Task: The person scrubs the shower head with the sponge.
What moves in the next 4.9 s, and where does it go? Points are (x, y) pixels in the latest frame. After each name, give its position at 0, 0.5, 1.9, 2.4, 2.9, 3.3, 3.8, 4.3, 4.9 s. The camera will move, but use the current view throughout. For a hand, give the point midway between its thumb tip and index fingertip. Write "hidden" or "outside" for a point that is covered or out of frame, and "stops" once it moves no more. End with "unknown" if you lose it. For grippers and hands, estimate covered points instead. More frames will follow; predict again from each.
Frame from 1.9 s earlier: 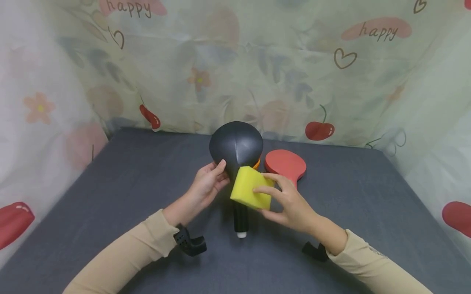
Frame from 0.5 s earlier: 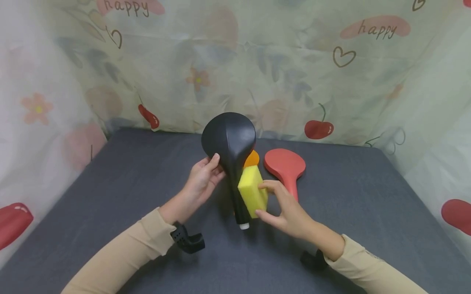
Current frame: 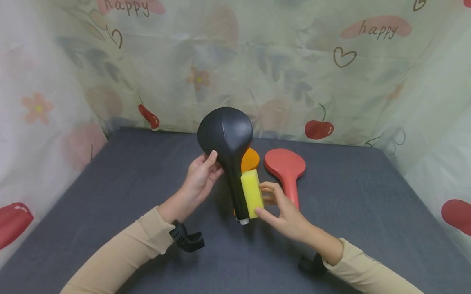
black shower head: (229, 149) (231, 151) (219, 135) (212, 135) (206, 135) (205, 135) (208, 133) (209, 129) (208, 140)
yellow sponge: (252, 194) (255, 193) (259, 199) (257, 202) (256, 198) (254, 198) (255, 197) (256, 199) (277, 176)
left hand: (220, 150) (221, 150) (210, 139) (204, 138) (198, 136) (196, 136) (199, 135) (201, 134) (199, 140)
right hand: (256, 195) (255, 186) (261, 184) (260, 188) (255, 196) (252, 201) (258, 185) (257, 189) (280, 171)

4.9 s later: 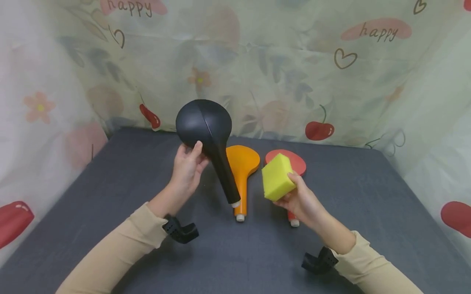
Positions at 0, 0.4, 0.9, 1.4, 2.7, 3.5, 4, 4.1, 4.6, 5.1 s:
black shower head: (210, 140) (207, 156) (197, 165) (195, 168) stops
orange shower head: (241, 171) (241, 171) (241, 171) (241, 171) (241, 171) (242, 173) (242, 175) (242, 173) (246, 161) (255, 159)
yellow sponge: (278, 176) (298, 164) (310, 162) (319, 161) (321, 162) (320, 161) (319, 162) (319, 161) (313, 155) (294, 147)
left hand: (201, 140) (198, 150) (191, 157) (188, 160) (204, 155) (242, 184) (239, 184) (239, 184) (243, 180) (248, 186)
right hand: (281, 172) (303, 159) (315, 157) (323, 157) (325, 157) (323, 156) (323, 157) (323, 156) (317, 151) (296, 147)

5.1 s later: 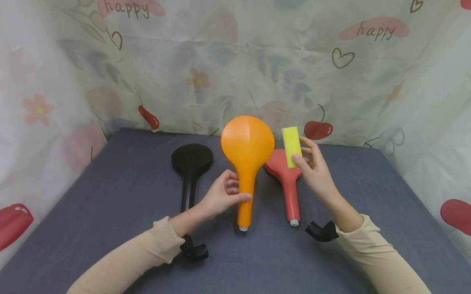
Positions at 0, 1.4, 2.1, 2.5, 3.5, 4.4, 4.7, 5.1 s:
orange shower head: (247, 158) (249, 170) (252, 169) (254, 170) (258, 173) stops
yellow sponge: (292, 147) (258, 165) (269, 148) (279, 134) (273, 125) (256, 142) (261, 143) (258, 154)
left hand: (247, 186) (250, 193) (252, 195) (252, 197) stops
right hand: (294, 146) (259, 172) (269, 155) (277, 141) (271, 133) (256, 152) (258, 154) (255, 166)

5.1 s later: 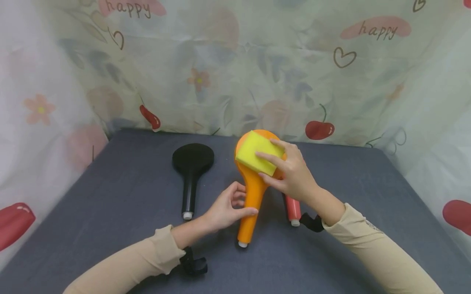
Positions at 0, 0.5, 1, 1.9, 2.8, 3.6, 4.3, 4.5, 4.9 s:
yellow sponge: (259, 154) (259, 173) (280, 162) (278, 158) (288, 142) (288, 141) (289, 135) (286, 131) (286, 127)
left hand: (253, 200) (252, 197) (251, 196) (250, 190) (251, 194) (250, 194) (252, 198) stops
right hand: (256, 166) (259, 182) (280, 173) (278, 167) (290, 145) (292, 141) (294, 131) (292, 128) (292, 123)

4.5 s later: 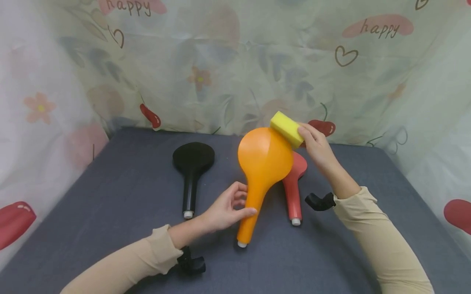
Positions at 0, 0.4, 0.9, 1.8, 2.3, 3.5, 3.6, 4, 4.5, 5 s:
orange shower head: (261, 172) (261, 171) (262, 173) (264, 177) (258, 181) (247, 168) (248, 167) (248, 172) (248, 180) (253, 186)
yellow sponge: (287, 130) (286, 126) (273, 122) (260, 129) (247, 168) (278, 159) (279, 158) (271, 160) (262, 160) (252, 168)
left hand: (254, 199) (254, 199) (255, 200) (256, 202) (254, 198) (246, 184) (247, 185) (251, 188) (256, 196) (257, 198)
right hand: (293, 127) (293, 122) (276, 119) (258, 134) (249, 180) (281, 171) (281, 170) (275, 171) (267, 173) (253, 179)

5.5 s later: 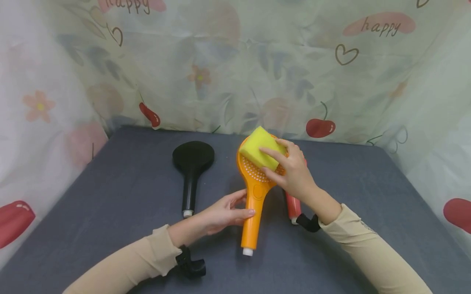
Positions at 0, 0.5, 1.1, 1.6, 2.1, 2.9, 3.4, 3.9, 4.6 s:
orange shower head: (258, 177) (256, 181) (258, 176) (255, 177) (254, 175) (249, 170) (249, 168) (247, 169) (245, 170)
yellow sponge: (262, 149) (254, 157) (273, 145) (268, 160) (272, 163) (275, 169) (267, 180) (266, 182) (263, 180)
left hand: (256, 198) (255, 197) (254, 197) (254, 196) (253, 194) (249, 190) (247, 185) (236, 166) (232, 165)
right hand: (262, 160) (254, 166) (269, 155) (268, 170) (272, 171) (274, 179) (265, 189) (265, 193) (260, 189)

